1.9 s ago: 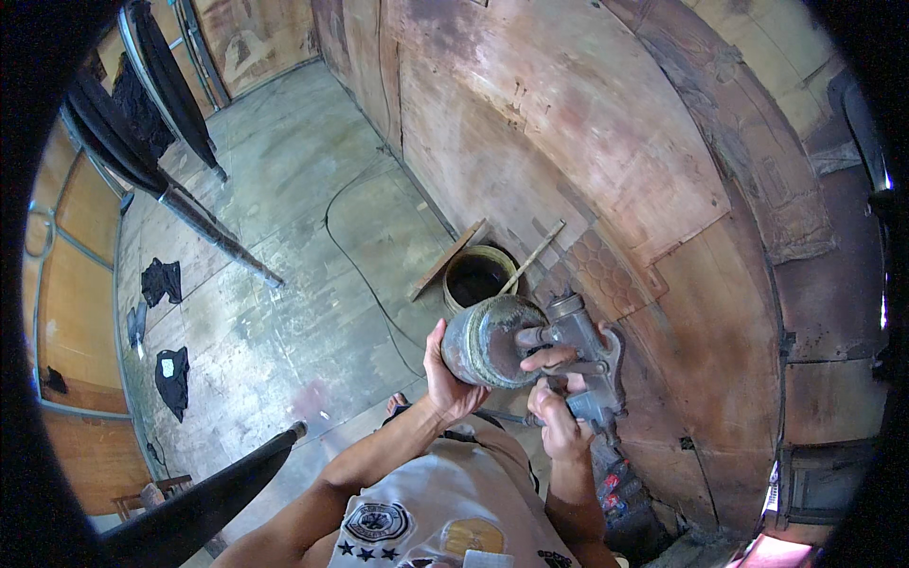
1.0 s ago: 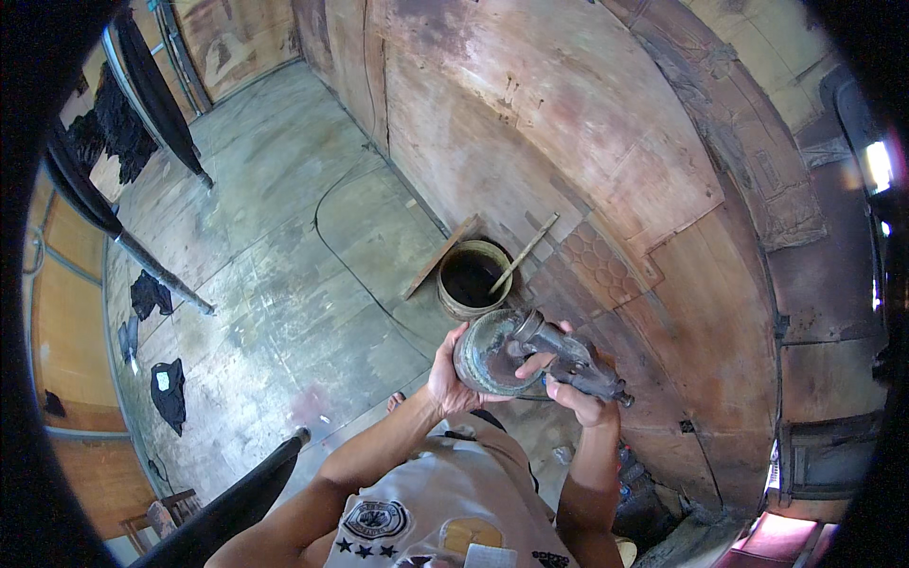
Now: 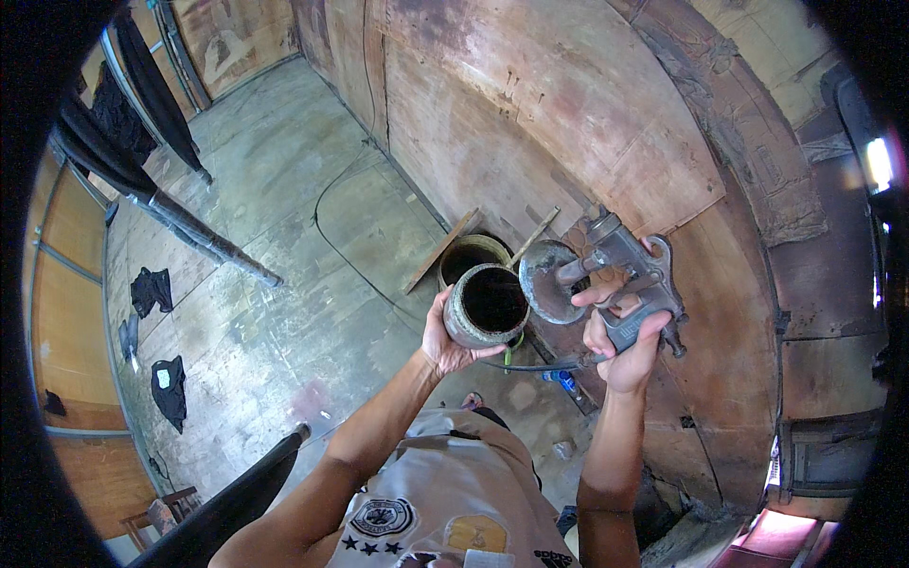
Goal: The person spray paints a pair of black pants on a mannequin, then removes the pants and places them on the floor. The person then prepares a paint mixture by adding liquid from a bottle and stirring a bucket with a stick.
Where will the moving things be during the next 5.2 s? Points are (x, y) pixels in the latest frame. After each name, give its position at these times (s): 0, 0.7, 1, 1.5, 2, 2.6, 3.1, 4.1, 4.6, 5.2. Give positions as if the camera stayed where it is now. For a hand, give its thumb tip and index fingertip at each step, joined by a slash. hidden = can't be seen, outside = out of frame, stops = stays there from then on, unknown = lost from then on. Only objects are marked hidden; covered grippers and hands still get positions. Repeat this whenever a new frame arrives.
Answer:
metal spray gun: (619, 267) (619, 256) (625, 248) (607, 240) (542, 282) (521, 295) (520, 294) (521, 292) (523, 294) (527, 296)
metal paint cup: (486, 305) (477, 298) (472, 295) (457, 301) (449, 297) (452, 295) (453, 285) (458, 272) (465, 264) (489, 265)
left hand: (448, 287)/(490, 285) (443, 284)/(482, 282) (440, 284)/(479, 282) (434, 294)/(469, 287) (433, 293)/(456, 287) (435, 293)/(457, 290) (434, 282)/(452, 280) (440, 265)/(455, 264) (452, 252)/(450, 254) (494, 278)/(497, 251)
right hand: (674, 318)/(583, 299) (666, 298)/(589, 297) (674, 281)/(590, 264) (631, 245)/(589, 258) (542, 273)/(540, 285) (513, 290)/(520, 295) (511, 293)/(522, 298) (523, 300)/(528, 289) (531, 293)/(535, 281) (534, 377)/(538, 369)

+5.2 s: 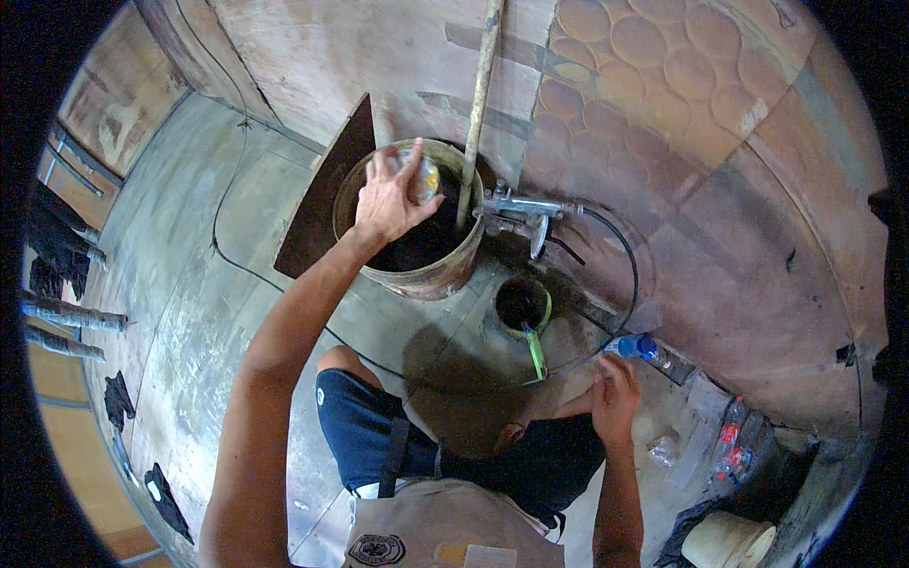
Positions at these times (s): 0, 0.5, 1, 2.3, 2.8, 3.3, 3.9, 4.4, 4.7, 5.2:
metal paint cup: (413, 175) (410, 184) (404, 253) (645, 401) (632, 405) stops
blue plastic bottle: (631, 346) (631, 346) (631, 346) (631, 346) (631, 346) (626, 349) (625, 360) (475, 301) (453, 303) (462, 301)
blue bottle cap: (646, 346) (646, 346) (646, 346) (646, 346) (646, 346) (644, 345) (651, 347) (444, 273) (378, 271) (398, 267)
left hand: (439, 200)/(420, 141) (422, 211)/(428, 150) (365, 253)/(421, 239) (438, 353)/(440, 356) (482, 372)/(480, 371) (512, 346)/(510, 343) (500, 341)/(503, 325) (435, 282)/(439, 248) (419, 282)/(431, 252) (435, 276)/(432, 263)
right hand: (599, 376)/(603, 357) (559, 393)/(560, 378) (507, 374)/(519, 346) (619, 402)/(652, 420) (587, 412)/(611, 429) (614, 345)/(641, 350) (605, 369)/(642, 352) (468, 320)/(481, 274) (448, 320)/(455, 273) (456, 317)/(465, 274)

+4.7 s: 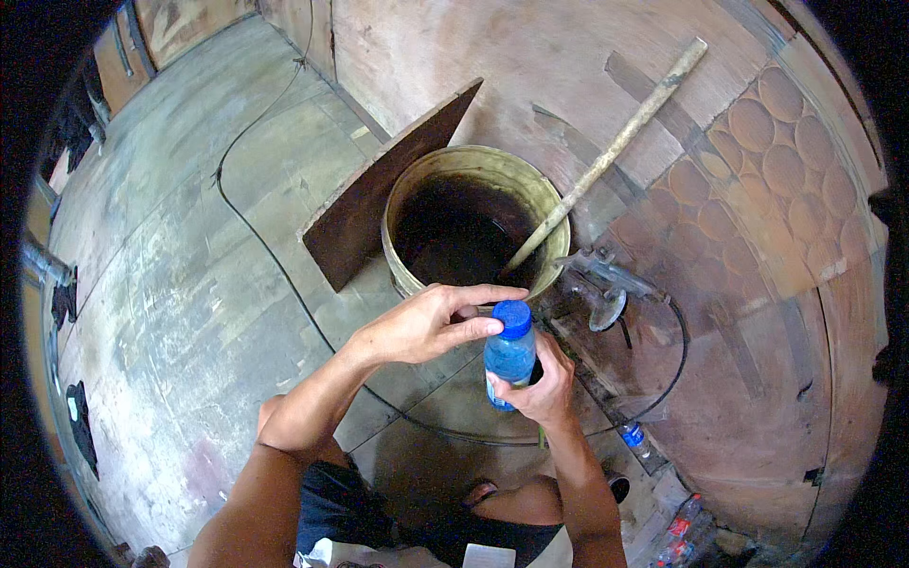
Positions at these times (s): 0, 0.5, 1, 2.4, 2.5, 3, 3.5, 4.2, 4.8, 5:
blue plastic bottle: (510, 358) (514, 356) (510, 351) (557, 336) (558, 336) (561, 334) (560, 333) (561, 331) (552, 334) (549, 339)
blue bottle cap: (511, 318) (509, 312) (495, 313) (461, 238) (459, 235) (459, 236) (460, 236) (471, 246) (506, 268) (523, 279)
left hand: (504, 330)/(522, 296) (511, 324)/(502, 305) (514, 312)/(470, 315) (473, 246)/(450, 251) (472, 244)/(450, 249) (472, 246)/(448, 248) (472, 247)/(449, 248) (479, 257)/(458, 251) (506, 280)/(493, 270) (520, 292)/(509, 277)
right hand: (494, 373)/(523, 325) (498, 370)/(529, 327) (498, 369)/(527, 329) (551, 349)/(574, 308) (553, 348)/(574, 310) (554, 348)/(576, 310) (556, 345)/(574, 307) (556, 347)/(575, 308) (542, 349)/(568, 312) (535, 353)/(566, 317)

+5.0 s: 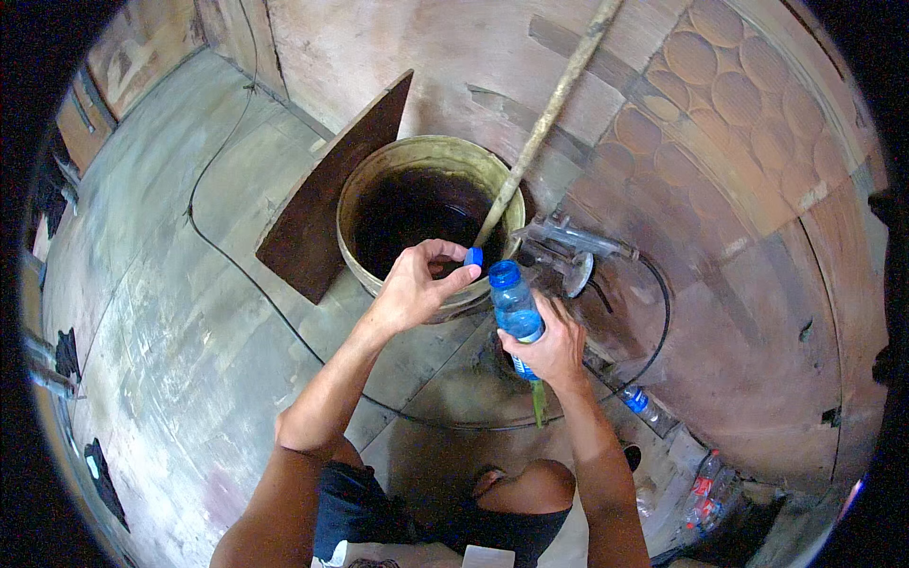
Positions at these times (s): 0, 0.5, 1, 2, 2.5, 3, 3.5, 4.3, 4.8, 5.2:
blue plastic bottle: (517, 315) (520, 332) (521, 380) (650, 415) (635, 416) stops
blue bottle cap: (473, 258) (523, 301) (569, 353) (694, 409) (656, 417) stops
clear plastic bag: hidden (650, 370) (650, 370) (650, 370) (650, 370) (650, 370) (676, 364) (608, 293) (530, 249) (499, 235)
left hand: (476, 272)/(466, 260) (510, 304)/(486, 285) (508, 362)/(530, 326) (521, 324)/(508, 238) (515, 320)/(500, 235) (520, 323)/(503, 237) (513, 334)/(509, 263) (560, 385)/(577, 352) (541, 339)/(557, 315) (522, 305)/(545, 292)
right hand: (508, 332)/(533, 291) (509, 357)/(538, 313) (505, 402)/(522, 348) (636, 419)/(654, 409) (624, 410)/(647, 418) (618, 387)/(639, 391) (688, 372)/(689, 375) (651, 265)/(649, 267) (525, 195)/(521, 190) (465, 172)/(466, 167)

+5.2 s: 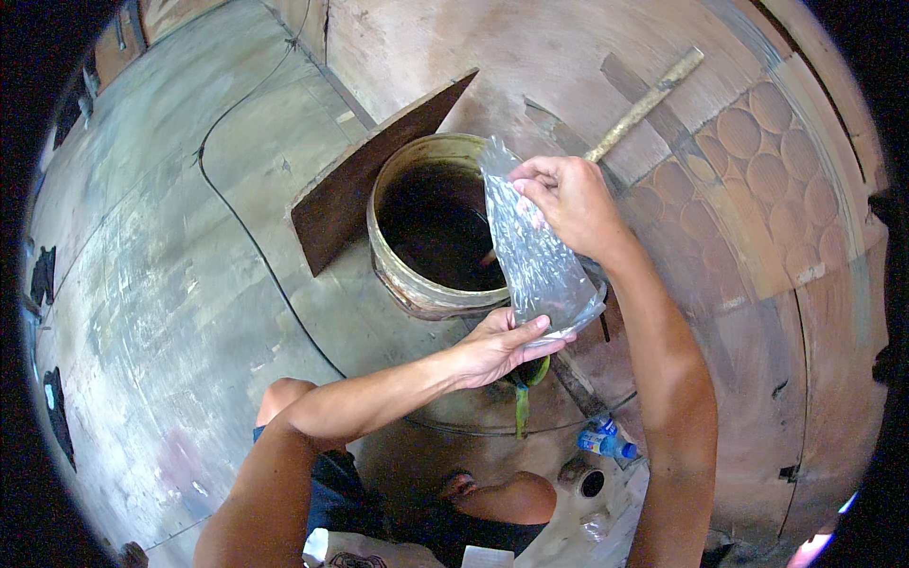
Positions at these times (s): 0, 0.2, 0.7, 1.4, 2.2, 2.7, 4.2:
clear plastic bag: (537, 248) (531, 241) (515, 234) (506, 235) (502, 241) (502, 245) (504, 251)
left hand: (545, 319)/(565, 310) (541, 309)/(562, 305) (529, 292)/(555, 291) (518, 281)/(547, 287) (514, 274)/(542, 283) (514, 277)/(539, 282) (512, 284)/(535, 288)
right hand: (522, 183)/(521, 177) (514, 179)/(515, 172) (490, 174)/(493, 171) (480, 182)/(483, 180) (472, 195)/(476, 200) (471, 201)/(477, 207) (483, 199)/(481, 208)

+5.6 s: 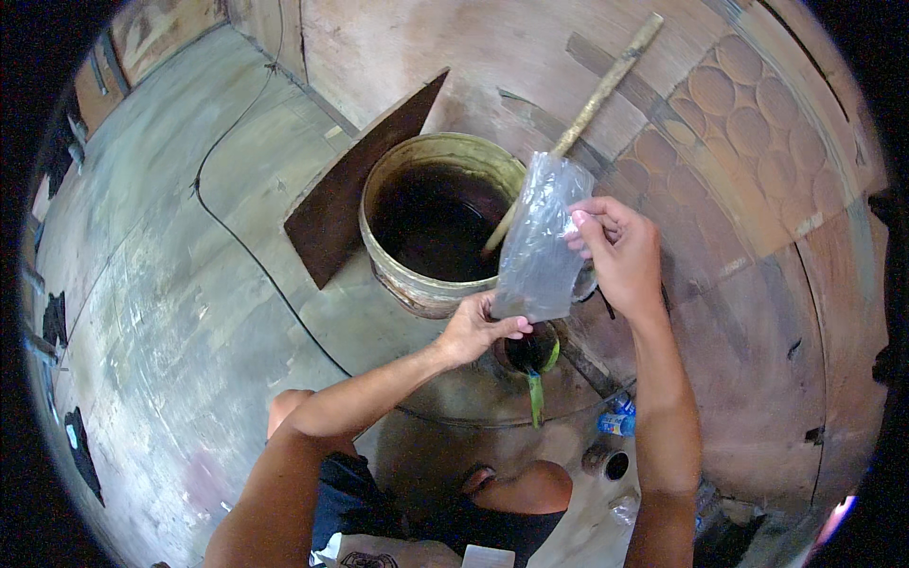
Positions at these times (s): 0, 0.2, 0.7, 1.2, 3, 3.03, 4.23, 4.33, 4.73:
clear plastic bag: (543, 239) (588, 224) (766, 312) (666, 370) hidden hidden hidden hidden hidden
long wooden stirring stick: (577, 131) (577, 131) (577, 131) (577, 131) (551, 119) (551, 124) (566, 146) (549, 135) (570, 147)
left hand: (524, 320)/(528, 305) (520, 311)/(524, 296) (511, 336)/(512, 333) (490, 381)/(487, 379) (415, 395)/(410, 387) (415, 394)/(410, 387) (396, 382)/(391, 369) (378, 387)/(370, 374) (372, 386)/(358, 370)
right hand: (579, 214)/(571, 214) (630, 220)/(620, 215) (794, 325)/(791, 317) (683, 376)/(680, 375) (540, 99)/(544, 111) (540, 97)/(542, 111) (552, 120)/(544, 154) (535, 111)/(529, 144) (533, 137)/(533, 176)

